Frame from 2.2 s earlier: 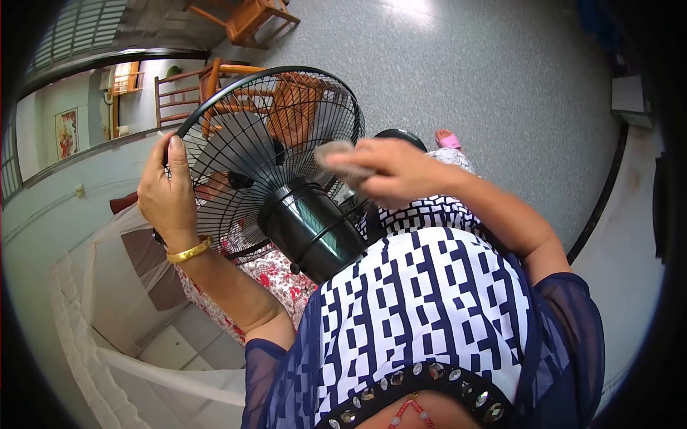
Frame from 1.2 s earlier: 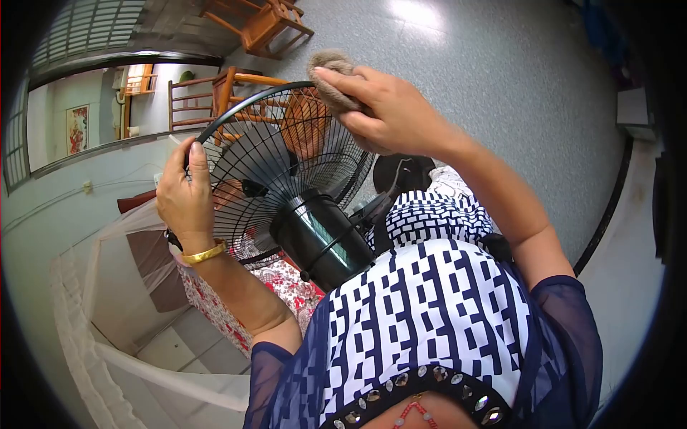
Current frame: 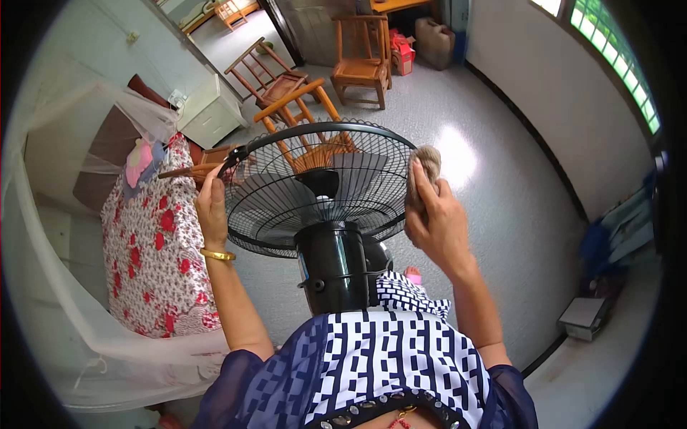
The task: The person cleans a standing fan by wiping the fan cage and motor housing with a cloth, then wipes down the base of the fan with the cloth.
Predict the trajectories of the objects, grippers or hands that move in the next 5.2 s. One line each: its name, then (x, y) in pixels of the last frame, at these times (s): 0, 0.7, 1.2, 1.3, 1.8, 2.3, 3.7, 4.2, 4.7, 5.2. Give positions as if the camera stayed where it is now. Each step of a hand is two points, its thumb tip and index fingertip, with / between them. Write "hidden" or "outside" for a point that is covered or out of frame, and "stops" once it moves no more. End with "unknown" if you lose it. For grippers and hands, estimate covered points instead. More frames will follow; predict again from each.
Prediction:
gray-brown cloth: (425, 172) (387, 151) (363, 117) (354, 118) (361, 164) (349, 214) (337, 221) (306, 130) (327, 202) (310, 197)
black standing fan: (326, 225) (314, 228) (308, 229) (307, 228) (314, 224) (316, 223) (316, 231) (314, 233) (307, 231) (308, 233)
right hand: (414, 210)/(417, 165) (384, 192)/(373, 147) (375, 153)/(355, 112) (366, 155)/(347, 120) (359, 211)/(342, 166) (354, 243)/(333, 213) (355, 257)/(324, 228) (325, 173)/(303, 144) (343, 238)/(310, 205) (336, 239)/(298, 201)

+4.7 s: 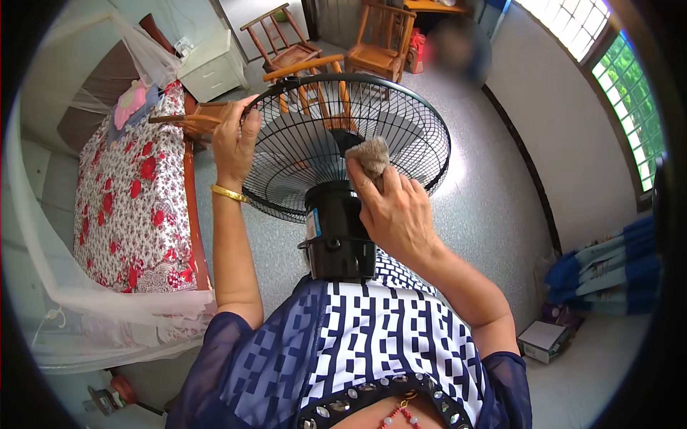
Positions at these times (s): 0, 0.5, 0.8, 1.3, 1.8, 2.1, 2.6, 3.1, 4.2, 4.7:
gray-brown cloth: (369, 158) (377, 141) (360, 72) (360, 121) (353, 174) (353, 158) (347, 71) (355, 145) (315, 111) (334, 161)
black standing fan: (335, 186) (337, 187) (336, 187) (330, 186) (325, 185) (327, 187) (329, 190) (324, 189) (312, 195) (316, 193)
right hand: (374, 199)/(353, 157) (392, 190)/(363, 142) (371, 112)/(355, 77) (361, 172)/(342, 122) (364, 209)/(338, 172) (371, 206)/(344, 165) (359, 121)/(342, 85) (358, 192)/(336, 145) (327, 162)/(307, 117) (351, 200)/(319, 164)

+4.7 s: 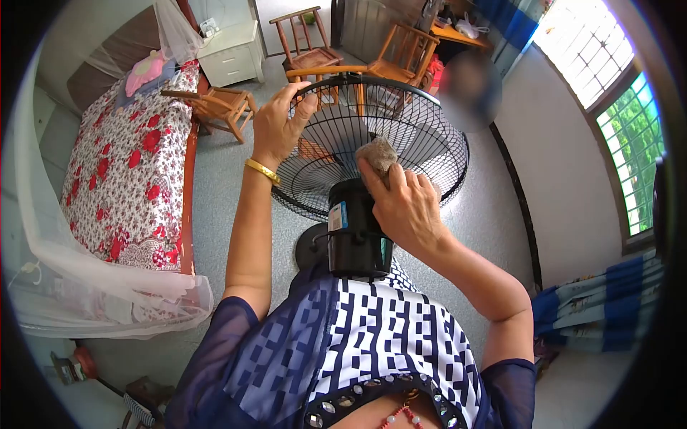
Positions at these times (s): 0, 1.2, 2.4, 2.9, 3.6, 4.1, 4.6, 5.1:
gray-brown cloth: (378, 157) (358, 138) (407, 212) (415, 173) (420, 181) (406, 197) (416, 196) (415, 204)
black standing fan: (354, 183) (351, 186) (372, 183) (367, 192) (365, 191) (369, 189) (368, 190) (358, 191)
left hand: (316, 97)/(307, 87) (306, 91)/(308, 84) (305, 87)/(311, 82) (305, 88)/(313, 83) (301, 89)/(306, 82) (307, 88)/(312, 81) (298, 87)/(308, 86) (287, 89)/(293, 81)
right hand: (386, 196)/(366, 157) (371, 180)/(347, 145) (410, 218)/(394, 193) (420, 222)/(406, 180) (416, 224)/(412, 186) (412, 228)/(400, 199) (410, 224)/(412, 192) (416, 236)/(406, 201)

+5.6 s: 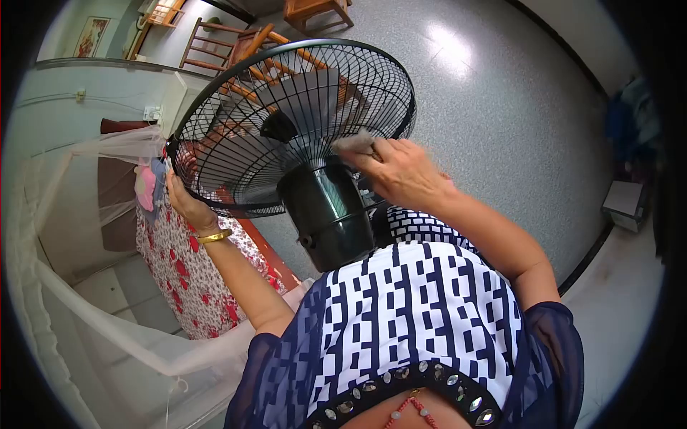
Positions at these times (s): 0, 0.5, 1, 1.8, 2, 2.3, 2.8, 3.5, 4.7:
gray-brown cloth: (355, 146) (389, 142) (367, 153) (405, 142) (389, 149) (377, 160) (382, 166) (384, 161) (412, 175)
left hand: (176, 183)/(172, 167) (171, 183)/(166, 164) (170, 183)/(172, 163) (268, 221)/(279, 205) (280, 225)/(285, 201) (297, 230)/(291, 204) (337, 223)/(285, 194) (343, 222)/(285, 190) (340, 224)/(289, 195)
right hand: (373, 175)/(344, 147) (406, 183)/(378, 153) (378, 184)/(355, 157) (407, 176)/(391, 148) (395, 176)/(375, 153) (387, 187)/(367, 162) (398, 190)/(376, 170) (397, 185)/(381, 165) (414, 148)/(404, 153)

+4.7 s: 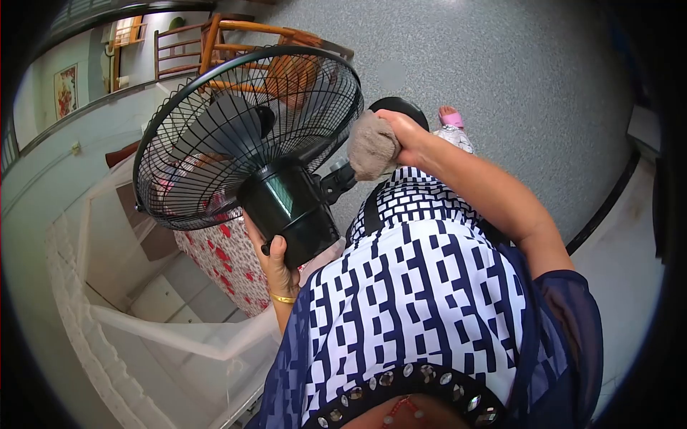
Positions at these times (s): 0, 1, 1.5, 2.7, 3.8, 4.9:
gray-brown cloth: (372, 147) (482, 138) (445, 86) (487, 85) (517, 157) (536, 164)
black standing fan: (267, 171) (268, 175) (263, 177) (285, 186) stops
left hand: (281, 237)/(248, 206) (279, 243)/(247, 208) (272, 253)/(239, 230) (334, 277)/(328, 270) (491, 246)/(486, 240) (527, 226)/(528, 226)
right hand: (368, 116)/(358, 125) (470, 106)/(453, 104) (432, 65)/(415, 54) (472, 93)/(460, 89) (505, 159)/(495, 149) (528, 162)/(523, 152)

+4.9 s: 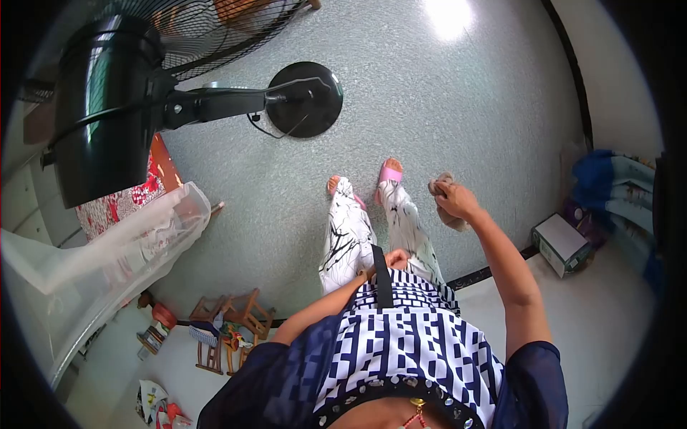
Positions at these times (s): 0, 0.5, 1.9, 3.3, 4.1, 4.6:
gray-brown cloth: (448, 204) (384, 146) (313, 99) (323, 104) (287, 70) (309, 80)
black standing fan: (129, 64) (129, 64) (246, 95) (246, 89) (238, 103) (239, 100)
left hand: (405, 263)/(405, 263) (375, 235)/(382, 231) (292, 93)/(288, 93) stops
right hand: (440, 197)/(438, 185) (375, 135)/(374, 132) (326, 108)/(318, 103) (333, 111)/(327, 107) (282, 87)/(279, 89) (308, 85)/(309, 83)

